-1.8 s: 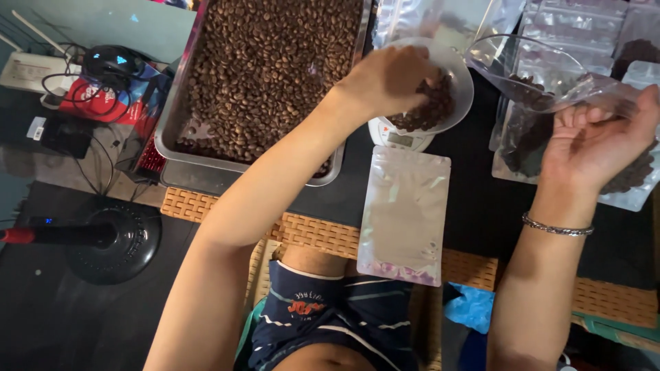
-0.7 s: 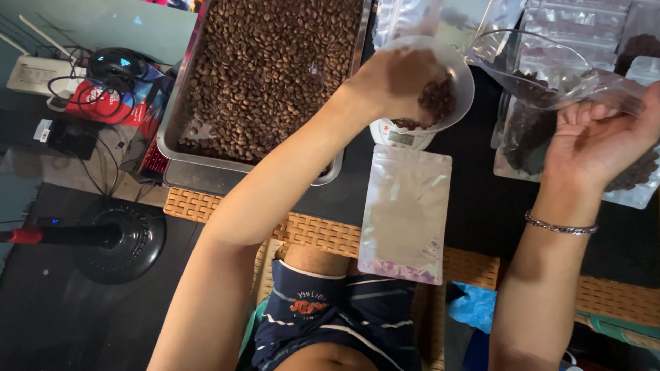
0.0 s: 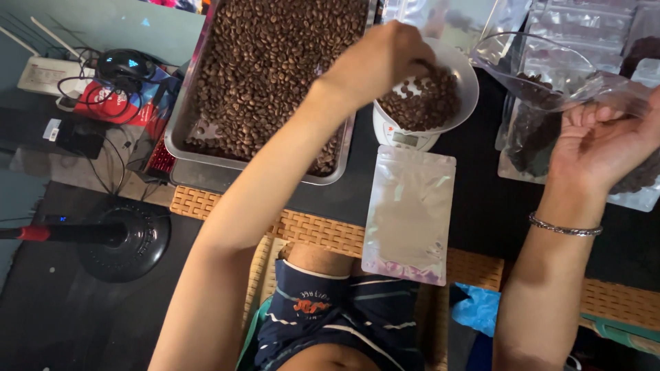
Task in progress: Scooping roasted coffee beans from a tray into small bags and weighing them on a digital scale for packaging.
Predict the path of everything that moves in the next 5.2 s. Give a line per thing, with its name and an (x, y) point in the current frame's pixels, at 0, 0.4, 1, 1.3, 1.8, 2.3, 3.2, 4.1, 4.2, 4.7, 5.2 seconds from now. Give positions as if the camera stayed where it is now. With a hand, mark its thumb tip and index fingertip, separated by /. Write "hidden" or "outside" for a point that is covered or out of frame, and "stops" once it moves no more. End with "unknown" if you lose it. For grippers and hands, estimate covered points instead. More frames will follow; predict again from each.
clear plastic scoop: (549, 77) (546, 79) (535, 80) (493, 77) (371, 93) (304, 109) (302, 116) stops
silver zip pouch: (409, 214) (409, 214) (409, 214) (409, 214) (409, 214) (409, 214) (403, 226) (393, 235) (393, 233) (391, 238) (394, 234)
left hand: (435, 67)/(433, 69) (364, 50)/(368, 38) (312, 58)/(318, 46) (314, 49)/(309, 37) (310, 57)/(326, 48) (286, 61)/(290, 74) (297, 168)/(305, 157) (403, 190)/(401, 189) (403, 190)/(402, 188) (403, 201)/(402, 195) (404, 178)/(422, 189)
right hand: (658, 97)/(611, 118) (653, 95)/(612, 115) (639, 90)/(598, 112) (604, 81)/(584, 94) (404, 138)/(417, 131) (313, 231)/(321, 187) (423, 185)/(438, 171) (422, 184)/(428, 179) (420, 186)/(425, 179) (410, 202)/(417, 198) (421, 173)/(411, 162)

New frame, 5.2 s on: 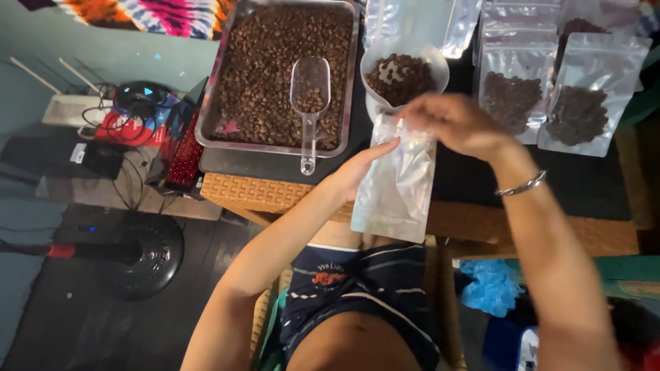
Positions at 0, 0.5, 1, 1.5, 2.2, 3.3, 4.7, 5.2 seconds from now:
translucent plastic weighing bowl: (404, 74) (403, 75) (424, 59) (426, 56) stops
silver zip pouch: (395, 178) (400, 179) (403, 163) stops
left hand: (398, 135)/(414, 147) (409, 141)/(409, 149) (417, 134)/(412, 134) (401, 126)/(396, 128) (373, 109)/(378, 119) (373, 105)/(407, 112) (377, 102)/(413, 107) (379, 104)/(406, 104)
right hand: (409, 114)/(402, 113) (438, 76)/(430, 80) (460, 69)/(454, 62) (467, 75)/(468, 53) stops

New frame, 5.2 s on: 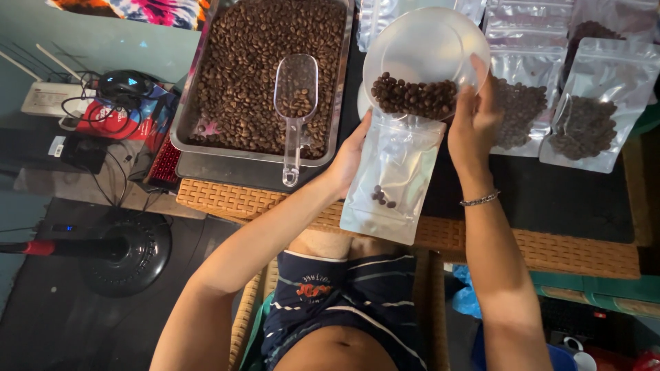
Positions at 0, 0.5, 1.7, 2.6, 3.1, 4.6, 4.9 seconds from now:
left hand: (369, 113)/(400, 112) (365, 112)/(403, 116) (369, 109)/(410, 124) stops
right hand: (468, 87)/(475, 59) (467, 85)/(466, 58) (476, 82)/(479, 49) (475, 86)/(476, 49) (474, 88)/(475, 50) (481, 89)/(481, 50) (481, 88)/(482, 49)

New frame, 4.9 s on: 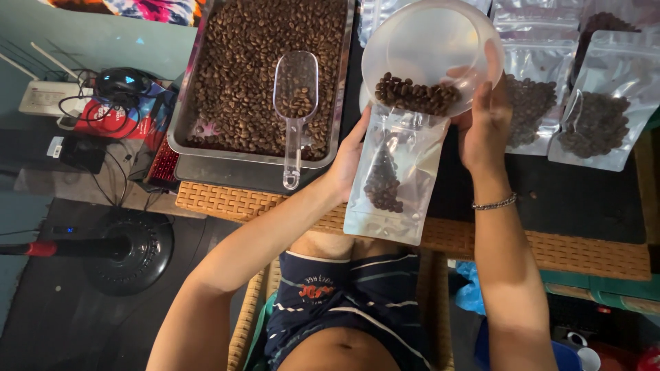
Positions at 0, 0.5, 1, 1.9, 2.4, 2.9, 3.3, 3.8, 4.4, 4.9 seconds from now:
translucent plastic weighing bowl: (432, 58) (435, 63) (435, 67) (435, 76) (432, 83) (447, 43) (428, 54) (401, 70) stops
silver zip pouch: (397, 176) (396, 176) (397, 175) (397, 175) (395, 172) (390, 170) (386, 114) (403, 135) (416, 207) (407, 211)
left hand: (370, 110)/(411, 127) (370, 110)/(415, 124) (370, 110)/(414, 125) (370, 109)/(417, 128) (366, 108)/(411, 129) (355, 105)/(400, 118) (330, 47)/(398, 51) (358, 68)/(392, 63) (409, 140)/(442, 169) (396, 147)/(428, 173)
right hand: (489, 88)/(489, 46) (494, 91)/(492, 48) (494, 93)/(491, 54) (474, 96)/(488, 59) (473, 99)/(482, 74) (482, 65)/(484, 58) (427, 80)/(420, 74) (521, 111)/(507, 105) (519, 206)/(518, 199) (485, 186)/(483, 176)

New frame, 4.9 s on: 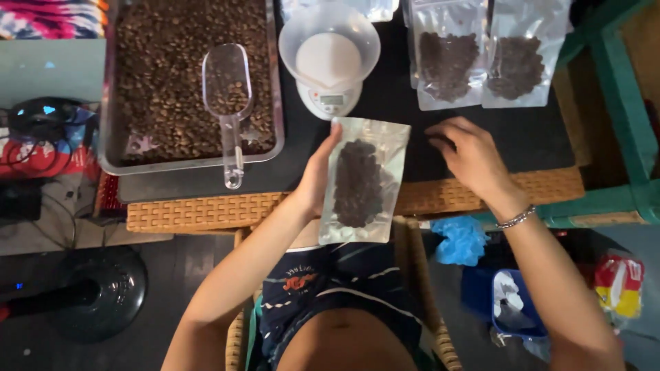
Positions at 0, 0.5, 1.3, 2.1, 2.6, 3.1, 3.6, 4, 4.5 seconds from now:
silver zip pouch: (363, 181) (361, 141) (355, 143) (344, 141) (343, 141) (344, 142) (347, 139) (352, 137) (433, 98)
left hand: (338, 121)/(376, 141) (313, 86)/(321, 84) (329, 95)/(348, 85) (321, 92)/(323, 96) (323, 107)/(328, 114) (335, 97)/(333, 104) (328, 94)/(333, 110) (319, 97)/(332, 119) (404, 115)/(399, 98)
right hand: (431, 142)/(427, 133) (409, 143)/(405, 135) (372, 92)/(364, 82) (367, 93)/(378, 84) (350, 89)/(358, 102) (335, 97)/(347, 100) (340, 94)/(351, 98) (373, 86)/(371, 99) (450, 94)/(452, 85)

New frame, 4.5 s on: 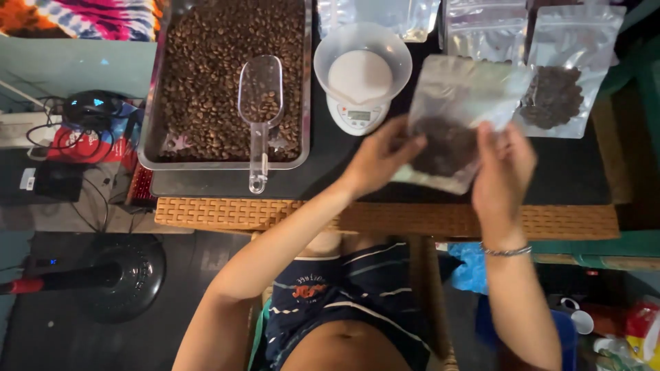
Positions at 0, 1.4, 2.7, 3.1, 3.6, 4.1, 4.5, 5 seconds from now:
silver zip pouch: (459, 124) (469, 87) stops
silver zip pouch: hidden hidden outside (398, 117) (404, 119) (386, 177) (361, 186) (361, 210)
left hand: (428, 138)/(424, 120) (442, 152)/(428, 108) (400, 150)/(397, 152) (367, 133)/(386, 133) (372, 105)/(376, 118) (343, 157)/(359, 138) (356, 160)/(358, 159) (362, 162)/(363, 155)
right hand: (476, 121)/(479, 112) (552, 110)/(574, 90) outside (399, 117)/(412, 108) (434, 172)/(444, 143) (432, 165)/(441, 157) (420, 156)/(394, 147) (375, 158)/(377, 152)

